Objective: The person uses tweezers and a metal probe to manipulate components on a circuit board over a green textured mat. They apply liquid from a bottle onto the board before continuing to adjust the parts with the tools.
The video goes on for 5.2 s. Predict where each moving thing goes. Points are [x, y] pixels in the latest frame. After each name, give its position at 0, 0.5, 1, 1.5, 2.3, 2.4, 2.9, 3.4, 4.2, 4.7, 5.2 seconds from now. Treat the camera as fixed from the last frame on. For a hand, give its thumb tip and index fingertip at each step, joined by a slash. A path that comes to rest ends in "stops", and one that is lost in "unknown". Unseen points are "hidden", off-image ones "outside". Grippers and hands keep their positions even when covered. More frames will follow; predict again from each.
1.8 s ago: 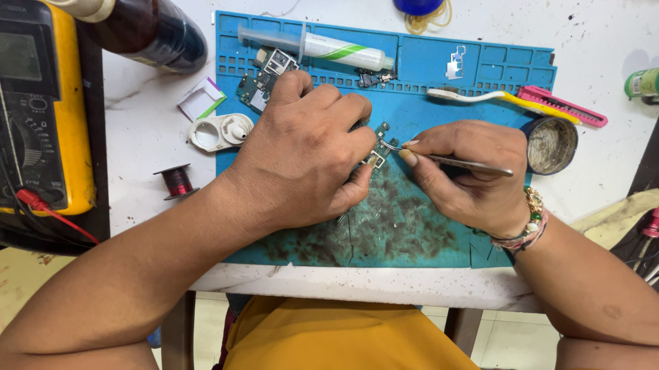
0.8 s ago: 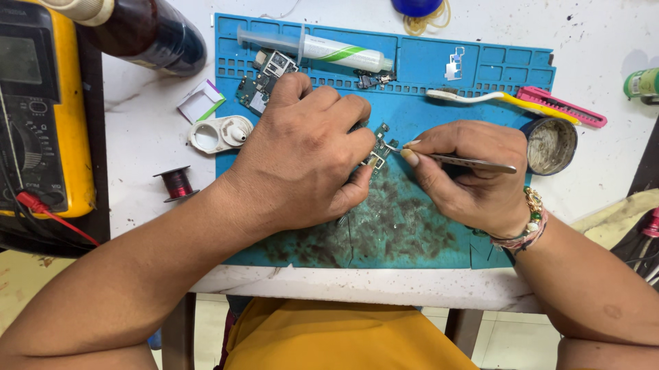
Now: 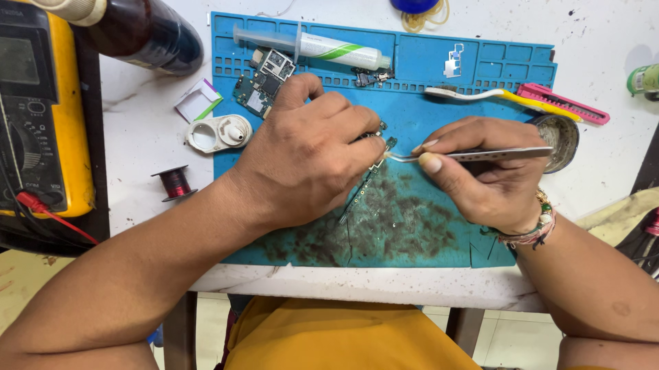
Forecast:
curved metal tweezers: [471, 156] [471, 155] [462, 158] [461, 154] [460, 146] [456, 148] [448, 162] [456, 155] stops
left hand: [367, 155]/[378, 146] [378, 149]/[363, 149] [379, 156]/[360, 151] [368, 142]/[355, 156] [372, 172]/[356, 148] [367, 170]/[350, 154] [363, 165]/[338, 165] stops
right hand: [428, 156]/[434, 150] [426, 154]/[436, 144] [417, 160]/[426, 149] [418, 158]/[424, 148] [421, 149]/[424, 140] [419, 148]/[425, 143] [417, 154]/[421, 151] [417, 149]/[425, 143] [416, 152]/[423, 146] stops

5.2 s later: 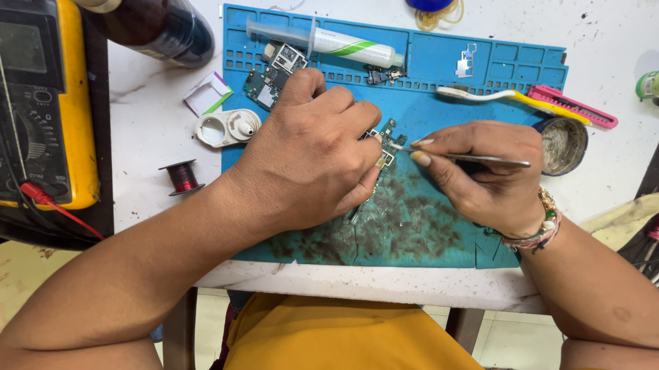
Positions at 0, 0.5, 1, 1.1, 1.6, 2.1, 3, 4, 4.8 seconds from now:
curved metal tweezers: [460, 156] [463, 161] [462, 159] [462, 159] [458, 163] [453, 165] [454, 163] [455, 153] [444, 176]
left hand: [373, 166]/[348, 163] [373, 167]/[350, 162] [374, 164]/[348, 161] [373, 163]/[347, 162] [375, 162]/[348, 162] [374, 161]/[346, 163] [374, 162]/[345, 162] [374, 173]/[376, 139] [375, 173]/[360, 152]
right hand: [421, 153]/[429, 147] [419, 161]/[428, 153] [420, 158]/[427, 152] [421, 158]/[426, 152] [415, 162]/[424, 154] [413, 162]/[420, 152] [414, 162]/[419, 152] [408, 153]/[416, 145] [406, 166]/[412, 162]

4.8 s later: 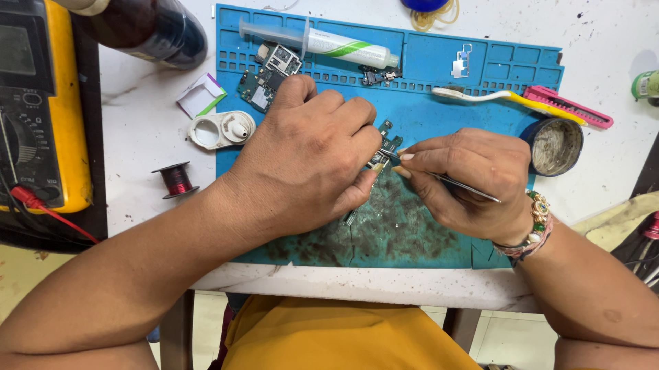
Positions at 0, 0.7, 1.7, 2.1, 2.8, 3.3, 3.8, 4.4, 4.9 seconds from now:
curved metal tweezers: [443, 178] [448, 175] [456, 172] [461, 168] [455, 170] [450, 168] [456, 169] [463, 171] [455, 169]
right hand: [404, 167]/[410, 163] [409, 168]/[419, 162] [416, 164]/[422, 159] [419, 162]/[427, 155] [415, 165]/[421, 157] [408, 164]/[415, 155] [414, 162]/[421, 157] [422, 165]/[429, 160] [411, 163]/[421, 156]

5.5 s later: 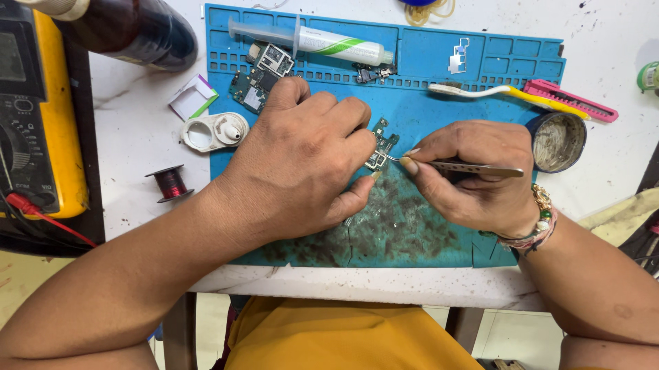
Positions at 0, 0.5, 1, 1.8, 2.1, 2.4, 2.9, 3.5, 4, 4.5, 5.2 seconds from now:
curved metal tweezers: [455, 166] [465, 168] [469, 174] [469, 140] [468, 142] [482, 145] [460, 162] [453, 165] [456, 144] [443, 149] [441, 149]
green circuit board with narrow arm: [377, 157] [376, 159] [370, 179] [374, 160] [374, 160] [374, 160] [374, 160] [374, 160] [375, 155] stops
left hand: [366, 182]/[352, 155] [367, 184]/[351, 157] [370, 163]/[374, 156] [366, 139]/[365, 134] [377, 138]/[365, 130] [366, 135]/[370, 125] [371, 145]/[351, 145] [375, 154]/[349, 154] [378, 170]/[354, 150] [377, 176]/[355, 156] [378, 178]/[351, 158]
right hand: [412, 161]/[419, 155] [419, 165]/[429, 159] [420, 169]/[430, 161] [429, 133]/[445, 117] [432, 138]/[446, 115] [439, 138]/[454, 120] [416, 160]/[427, 142] [410, 163]/[420, 150] [416, 138]/[427, 129] [413, 142]/[417, 139] [409, 142]/[414, 137]

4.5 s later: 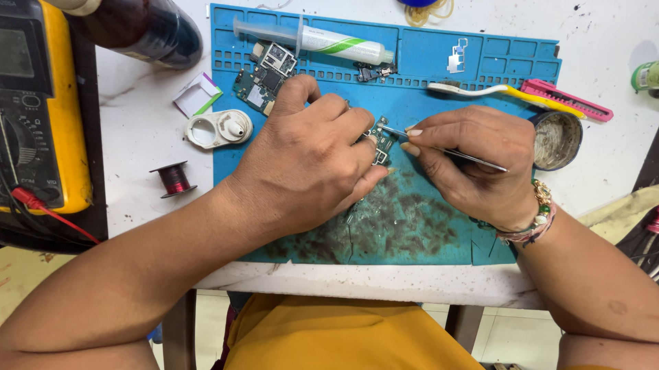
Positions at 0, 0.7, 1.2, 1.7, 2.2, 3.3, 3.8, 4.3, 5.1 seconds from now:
curved metal tweezers: [445, 149] [443, 148] [450, 147] [452, 145] [472, 131] [459, 151] [454, 156] [453, 156] [458, 155]
green circuit board with narrow arm: [380, 153] [381, 152] [379, 152] [380, 152] [373, 155] [365, 158] stops
left hand: [380, 175]/[358, 156] [380, 177]/[354, 157] [380, 176]/[352, 158] [381, 176]/[352, 159] [365, 185]/[349, 126] [364, 185]/[373, 124] stops
right hand: [415, 142]/[419, 139] [412, 142]/[416, 137] [416, 139]/[422, 131] [418, 139]/[424, 131] [432, 127]/[443, 123] [426, 158]/[429, 150] [421, 162]/[425, 155] stops

